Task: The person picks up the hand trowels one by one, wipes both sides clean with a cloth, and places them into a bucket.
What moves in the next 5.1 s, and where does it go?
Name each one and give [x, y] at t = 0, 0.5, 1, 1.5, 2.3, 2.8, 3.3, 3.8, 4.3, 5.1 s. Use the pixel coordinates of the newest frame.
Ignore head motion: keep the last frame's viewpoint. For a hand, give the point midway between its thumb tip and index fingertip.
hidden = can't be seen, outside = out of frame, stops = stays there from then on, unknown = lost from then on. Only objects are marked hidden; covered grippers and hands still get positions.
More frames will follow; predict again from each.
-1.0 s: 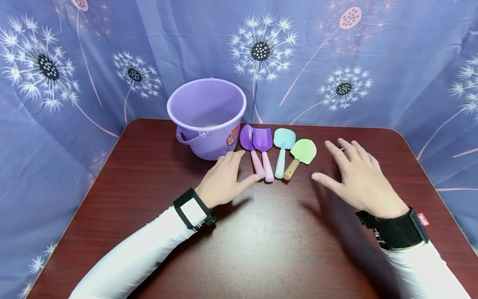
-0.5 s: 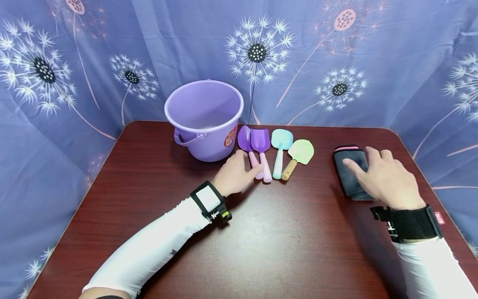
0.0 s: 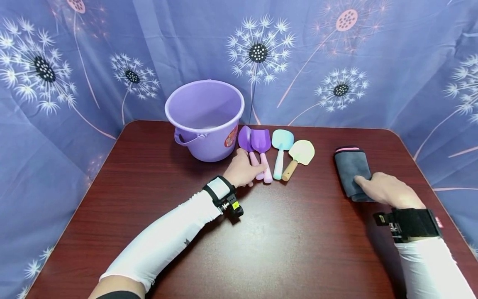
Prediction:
pointed purple trowel with pink handle: [251, 152] [250, 152] [252, 152] [248, 149] [248, 136] [249, 143] [244, 155] [248, 148] [245, 145] [244, 146]
gray and pink cloth: [353, 173] [350, 172] [348, 170] [347, 158] [322, 137] [289, 141] [275, 147] [285, 136] [293, 131] [278, 140]
left hand: [258, 160] [260, 169] [262, 168] [255, 165] [250, 158] [243, 165] [238, 165] [236, 164] stops
right hand: [368, 181] [363, 181] [363, 174] [360, 159] [337, 144] [313, 145] [296, 145] [307, 139] [316, 135] [298, 148]

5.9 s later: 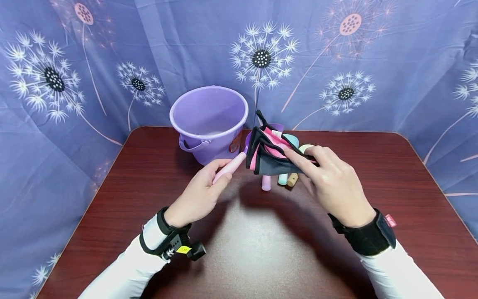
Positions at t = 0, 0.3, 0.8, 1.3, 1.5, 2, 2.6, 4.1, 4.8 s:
gray and pink cloth: [276, 154] [282, 154] [297, 140] [303, 136] [301, 137] [284, 151] [278, 164] [303, 141] [296, 141]
right hand: [295, 158] [305, 152] [320, 142] [324, 140] [321, 142] [303, 151] [296, 162] [327, 138] [316, 148]

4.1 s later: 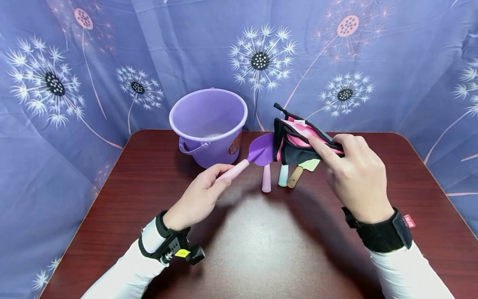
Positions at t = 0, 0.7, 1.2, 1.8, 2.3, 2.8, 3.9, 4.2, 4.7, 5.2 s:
gray and pink cloth: [302, 142] [295, 142] [283, 151] [278, 159] [278, 166] [281, 165] [295, 139] [289, 143] [277, 153] [279, 162]
left hand: [237, 174] [236, 171] [235, 170] [235, 169] [239, 173] [243, 181] [241, 176] [240, 176] [237, 174] [233, 174]
right hand: [325, 140] [314, 149] [299, 156] [295, 160] [297, 161] [301, 159] [312, 149] [305, 154] [292, 164] [302, 163]

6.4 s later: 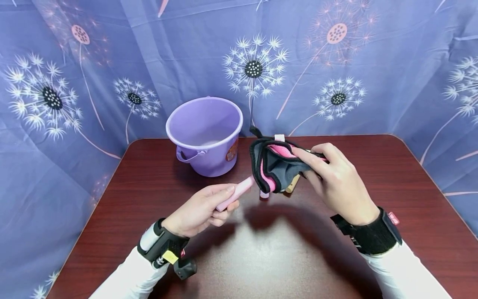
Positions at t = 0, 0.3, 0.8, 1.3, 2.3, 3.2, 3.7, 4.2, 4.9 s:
pointed purple trowel with pink handle: [252, 179] [257, 175] [256, 173] [252, 168] [245, 169] [254, 173] [254, 170] [252, 167] [248, 165]
gray and pink cloth: [279, 164] [290, 149] [299, 142] [289, 150] [269, 167] [292, 155] [294, 151] [283, 163] [274, 166]
left hand: [239, 195] [238, 196] [241, 189] [239, 186] [235, 186] [238, 189] [241, 184] [241, 183] [240, 180]
right hand: [302, 156] [312, 150] [320, 147] [307, 158] [290, 169] [309, 155] [306, 158] [292, 169] [285, 177]

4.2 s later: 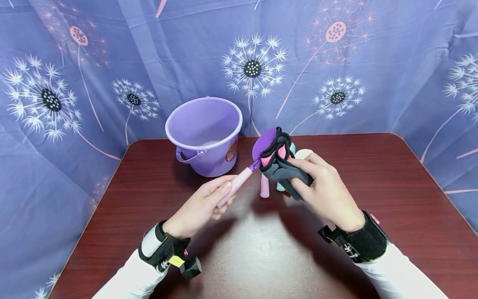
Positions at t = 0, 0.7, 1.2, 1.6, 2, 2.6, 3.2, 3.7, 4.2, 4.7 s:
pointed purple trowel with pink handle: [252, 167] [248, 165] [245, 179] [250, 180] [259, 180] [260, 180] [253, 170] [250, 168] [247, 172] [252, 178]
gray and pink cloth: [282, 163] [273, 166] [270, 165] [275, 163] [285, 158] [294, 149] [280, 159] [271, 164] [270, 169] [273, 167]
left hand: [240, 183] [239, 180] [246, 186] [245, 192] [246, 197] [248, 196] [241, 187] [238, 186] [241, 187] [243, 194]
right hand: [292, 168] [285, 176] [287, 175] [291, 169] [300, 162] [308, 156] [295, 165] [286, 172] [284, 170] [292, 165]

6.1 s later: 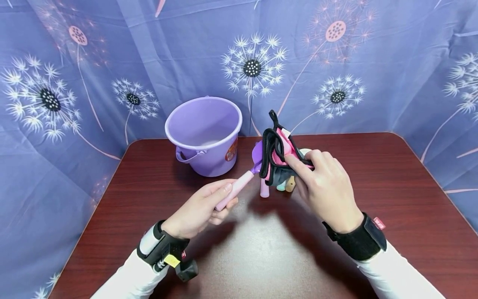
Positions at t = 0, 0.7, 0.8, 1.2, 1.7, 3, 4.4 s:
pointed purple trowel with pink handle: [254, 170] [239, 155] [236, 152] [215, 132] [193, 109] [198, 138] hidden
gray and pink cloth: [282, 158] [270, 164] [271, 164] [277, 165] [282, 164] [285, 167] [293, 163]
left hand: [240, 187] [228, 177] [225, 175] [207, 152] [185, 120] [197, 139] [237, 121]
right hand: [296, 161] [292, 169] [293, 169] [298, 170] [302, 169] [305, 172] [313, 169]

